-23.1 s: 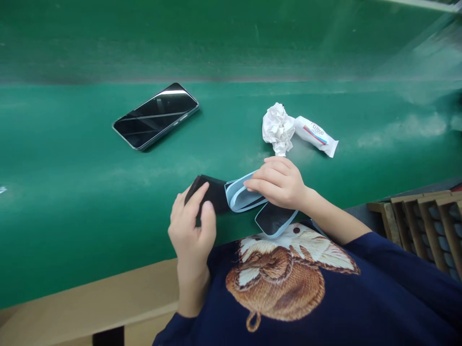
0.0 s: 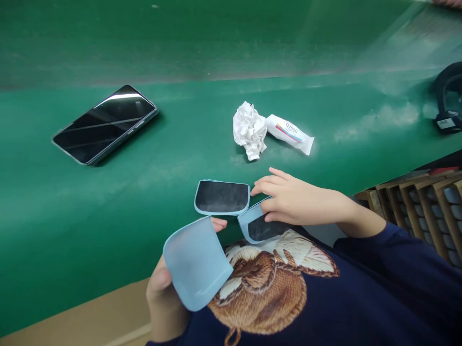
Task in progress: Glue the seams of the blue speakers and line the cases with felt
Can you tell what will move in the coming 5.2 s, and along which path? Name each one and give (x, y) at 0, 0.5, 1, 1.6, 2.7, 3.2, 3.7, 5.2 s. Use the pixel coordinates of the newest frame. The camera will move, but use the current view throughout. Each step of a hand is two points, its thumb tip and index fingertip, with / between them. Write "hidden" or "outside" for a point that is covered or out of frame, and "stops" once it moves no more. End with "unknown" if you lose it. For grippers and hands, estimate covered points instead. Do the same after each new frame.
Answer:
translucent light blue curved case: hidden hidden hidden (202, 255) (215, 259) (215, 258) (208, 262) (153, 271)
blue speaker with black face: (263, 222) (261, 222) (263, 221) (260, 222) (260, 218) (261, 219) (261, 219) (251, 231)
right hand: (265, 218)/(268, 215) (256, 215)/(261, 213) (259, 215)/(265, 215) (256, 218)/(258, 210) (272, 232)/(257, 227) (273, 233)/(259, 230) (271, 244)/(260, 228) (229, 212)/(214, 182)

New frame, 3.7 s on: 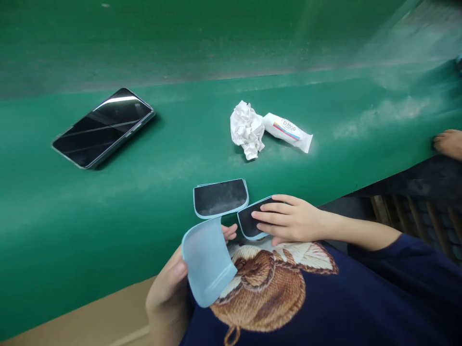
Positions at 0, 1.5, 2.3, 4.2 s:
translucent light blue curved case: (208, 261) (154, 272) (151, 274) (175, 253)
blue speaker with black face: (260, 218) (250, 230) stops
left hand: (178, 256)/(219, 229) (107, 284)/(177, 233) (106, 286)/(176, 234) (168, 290)/(163, 225)
right hand: (271, 243)/(259, 227) (229, 212)/(212, 182) (231, 208)/(214, 177) (234, 268)/(210, 212)

